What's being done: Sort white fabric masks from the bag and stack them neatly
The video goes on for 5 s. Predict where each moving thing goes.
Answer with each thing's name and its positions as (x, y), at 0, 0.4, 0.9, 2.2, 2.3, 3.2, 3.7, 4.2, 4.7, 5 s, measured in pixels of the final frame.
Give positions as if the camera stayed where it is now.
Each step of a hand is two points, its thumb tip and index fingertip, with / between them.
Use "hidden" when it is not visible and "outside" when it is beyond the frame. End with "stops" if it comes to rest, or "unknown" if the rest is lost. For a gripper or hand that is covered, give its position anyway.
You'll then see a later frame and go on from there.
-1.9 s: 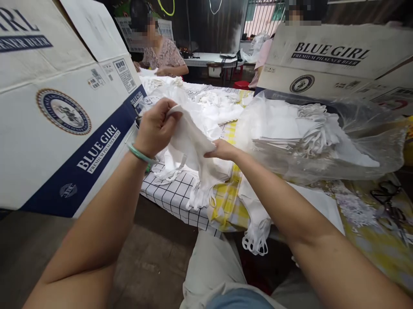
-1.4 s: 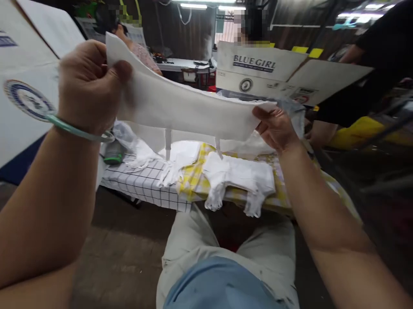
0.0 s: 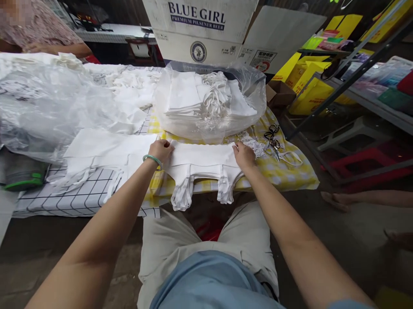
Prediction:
white strapped fabric piece: (203, 158) (206, 158) (201, 160) (208, 161) (208, 161) (204, 162) (211, 161) stops
left hand: (173, 148)/(171, 148) (193, 155)/(191, 144) (225, 162)/(227, 153) (185, 162)/(188, 153) (187, 160)/(190, 152) unknown
right hand: (234, 147)/(235, 145) (222, 154)/(224, 145) (219, 209)/(220, 199) (177, 202)/(181, 197) (177, 200)/(180, 197) (177, 202)/(178, 206) (171, 238)/(181, 209) (144, 150)/(143, 151) (146, 140)/(148, 140) (145, 141)/(147, 136)

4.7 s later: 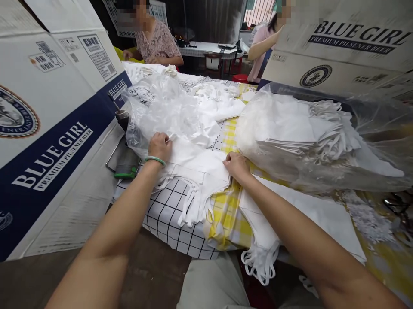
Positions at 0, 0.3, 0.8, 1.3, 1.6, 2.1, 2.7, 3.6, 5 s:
white strapped fabric piece: (197, 161) (194, 162) (181, 145) (383, 212) outside (296, 215) (287, 212) stops
bunch of white fabric pieces: (303, 124) (303, 124) (303, 124) (303, 124) (303, 124) (303, 124) (303, 124) (303, 124) (303, 110)
left hand: (169, 142)/(170, 141) (166, 137)/(166, 139) (125, 120)/(121, 122) (157, 122)/(148, 120) (293, 231)/(278, 220) (268, 192)/(262, 184) (268, 188)/(267, 174) (281, 193)/(277, 183) (291, 133)/(285, 120)
right hand: (225, 161)/(226, 161) (225, 162)/(226, 156) (232, 146)/(230, 142) unknown

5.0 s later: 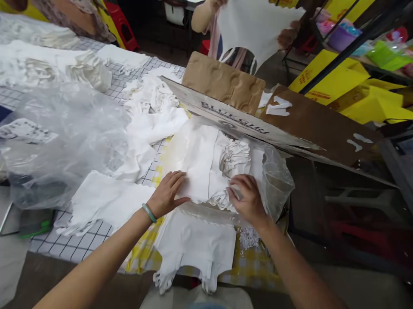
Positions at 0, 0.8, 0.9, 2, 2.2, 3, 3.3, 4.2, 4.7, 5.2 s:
bunch of white fabric pieces: (206, 167) (197, 170) (195, 168) (203, 159) (202, 160) (199, 162) (202, 159) (198, 173) (193, 169) (205, 157)
left hand: (188, 195)/(189, 179) (174, 181)/(178, 180) (173, 178)/(177, 175) (180, 192)/(185, 192) (182, 194)/(185, 192) (181, 186)/(184, 189) (184, 190)/(183, 193) (185, 173)/(188, 175) (187, 158)/(188, 155) (182, 195)/(187, 193)
right hand: (230, 189)/(228, 185) (183, 186)/(183, 185) (185, 180)/(185, 181) (201, 142)/(200, 143) (200, 143)/(199, 145) (197, 149)/(196, 151) (198, 148)/(199, 150) (190, 161)/(190, 164) (195, 154)/(195, 153) (204, 138)/(208, 142)

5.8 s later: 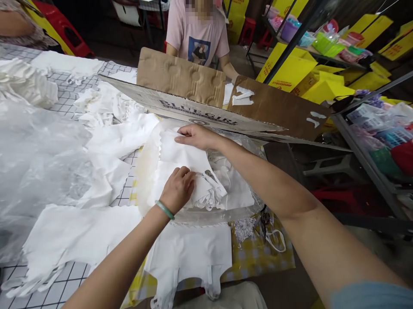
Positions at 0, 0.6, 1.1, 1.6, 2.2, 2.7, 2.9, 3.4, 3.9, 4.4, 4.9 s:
bunch of white fabric pieces: (182, 153) (187, 149) (189, 150) (187, 151) (185, 155) (183, 161) (177, 181) (167, 188) (163, 187) (168, 183) (158, 184)
left hand: (192, 181)/(197, 178) (199, 175)/(205, 173) (212, 173)/(214, 171) (214, 166)/(204, 169) (232, 191)/(227, 179) (241, 207)/(239, 188) (243, 216)/(242, 193) (172, 217)/(173, 213) (155, 207)/(157, 209) (156, 203)/(157, 206) (159, 212)/(158, 203)
right hand: (174, 140)/(179, 143) (179, 136)/(186, 138) (178, 136)/(187, 139) (177, 138)/(187, 140) (175, 141)/(181, 143) (172, 148)/(177, 152) (164, 174)/(166, 176) (163, 200)/(165, 199) (161, 201)/(162, 200) (162, 206)/(164, 202) (163, 174)/(167, 171)

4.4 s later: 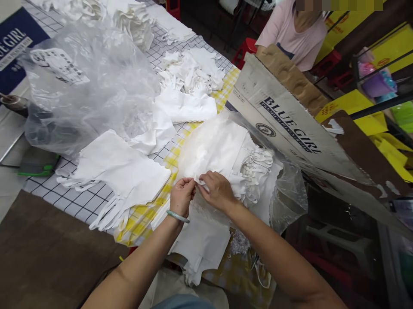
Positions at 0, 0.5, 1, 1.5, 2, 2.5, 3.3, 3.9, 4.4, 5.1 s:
bunch of white fabric pieces: (213, 167) (220, 166) (244, 155) (258, 155) (259, 155) (261, 156) (266, 159) (259, 160) (253, 168) (229, 169)
left hand: (198, 179)/(194, 181) (198, 187)/(198, 180) (200, 186)/(205, 185) (201, 184)/(205, 184) (223, 187)/(230, 175) (235, 195)/(236, 181) (241, 202)/(248, 187) (250, 230)/(258, 212) (200, 187)/(205, 181) (204, 174)/(206, 177)
right hand: (200, 184)/(200, 181) (232, 161)/(231, 159) (257, 146)/(251, 142) (264, 144)/(256, 142) (264, 145)/(255, 143) (260, 140)/(256, 139) (262, 144)/(262, 145) (255, 142)/(255, 143) (246, 156)/(242, 155) (226, 158)/(222, 158)

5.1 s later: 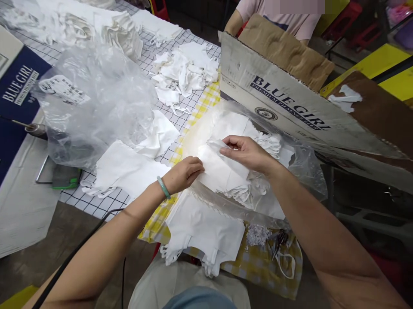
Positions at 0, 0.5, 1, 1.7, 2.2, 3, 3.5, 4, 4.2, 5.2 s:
bunch of white fabric pieces: (226, 161) (219, 165) (241, 142) (255, 145) (252, 143) (229, 164) (241, 146) (244, 146) (245, 146) (241, 149)
left hand: (203, 169)/(207, 172) (218, 146)/(217, 148) (204, 180)/(209, 178) (206, 175)/(209, 175) (204, 174)/(205, 172) (214, 151)/(216, 154) (213, 175)/(212, 168) (234, 188)/(235, 171) (252, 202)/(256, 189) (202, 179)/(206, 171)
right hand: (220, 150)/(217, 150) (218, 158)/(219, 149) (244, 129)/(242, 127) (255, 128)/(252, 130) (249, 127)/(251, 130) (217, 151)/(222, 156) (244, 128)/(242, 129) unknown

